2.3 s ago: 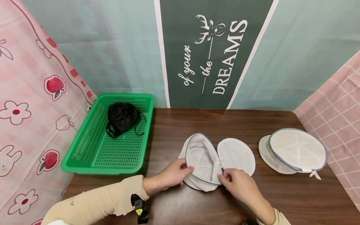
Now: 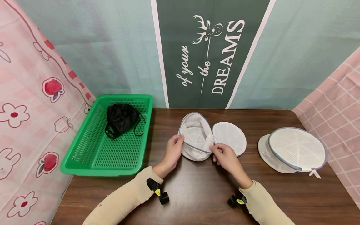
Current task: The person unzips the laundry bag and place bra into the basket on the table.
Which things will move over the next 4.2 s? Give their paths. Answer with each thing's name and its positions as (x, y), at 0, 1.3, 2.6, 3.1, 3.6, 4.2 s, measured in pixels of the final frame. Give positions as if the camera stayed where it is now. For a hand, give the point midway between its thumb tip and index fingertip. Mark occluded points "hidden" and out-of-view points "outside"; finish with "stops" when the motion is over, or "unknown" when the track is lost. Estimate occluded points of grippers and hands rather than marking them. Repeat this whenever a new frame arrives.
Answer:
white mesh laundry bag: (198, 136) (198, 125) stops
left hand: (187, 140) (188, 127) (190, 127) (189, 127) (191, 129) (196, 129)
right hand: (216, 152) (215, 137) (216, 138) (217, 138) (221, 140) (236, 141)

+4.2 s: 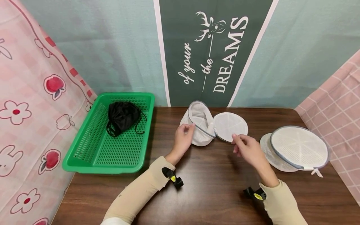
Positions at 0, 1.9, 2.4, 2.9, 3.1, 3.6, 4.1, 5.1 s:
white mesh laundry bag: (297, 149) (297, 149) (292, 153) (289, 157) (285, 159) (270, 162) (256, 165) (229, 167)

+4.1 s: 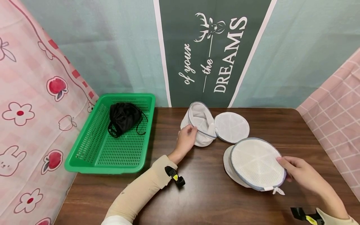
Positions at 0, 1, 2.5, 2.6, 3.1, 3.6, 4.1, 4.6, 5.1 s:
white mesh laundry bag: (256, 164) (230, 167) (220, 163) (220, 164) (218, 163) stops
left hand: (200, 131) (200, 134) (207, 171) (208, 175) (207, 177) (209, 187) stops
right hand: (286, 167) (257, 166) (247, 170) (247, 170) (245, 169) (244, 170) (243, 169) (248, 177) (237, 201)

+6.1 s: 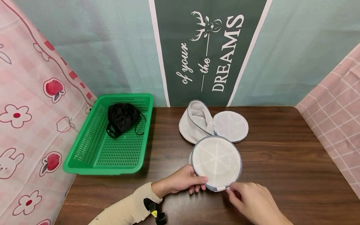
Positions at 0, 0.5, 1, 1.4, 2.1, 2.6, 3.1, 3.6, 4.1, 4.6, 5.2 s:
left hand: (211, 186) (210, 186) (210, 185) (210, 186) (208, 186) (205, 186) (204, 185) (202, 185) (200, 185) (200, 185) (198, 180)
right hand: (237, 198) (240, 199) (241, 199) (243, 199) (245, 198) (251, 194) (255, 189) (256, 182) (257, 176) (257, 170) (257, 175)

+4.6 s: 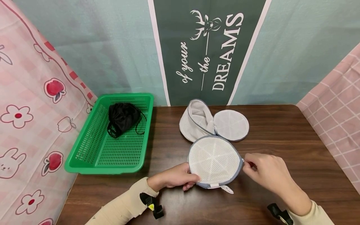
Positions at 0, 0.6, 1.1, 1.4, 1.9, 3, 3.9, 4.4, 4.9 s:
left hand: (201, 184) (198, 179) (198, 172) (197, 165) (194, 159) (198, 191) (208, 188) (211, 193) (210, 193)
right hand: (257, 169) (258, 174) (259, 181) (257, 189) (250, 198) (240, 200) (228, 200) (225, 200) (225, 199)

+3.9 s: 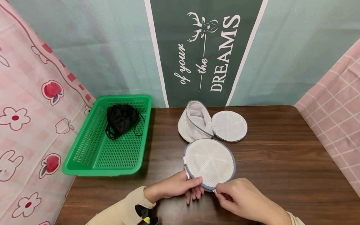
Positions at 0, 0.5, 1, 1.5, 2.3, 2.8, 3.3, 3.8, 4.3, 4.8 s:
right hand: (227, 201) (223, 200) (223, 199) (228, 198) (239, 191) (244, 186) (248, 180) (250, 176) (251, 169) (251, 170)

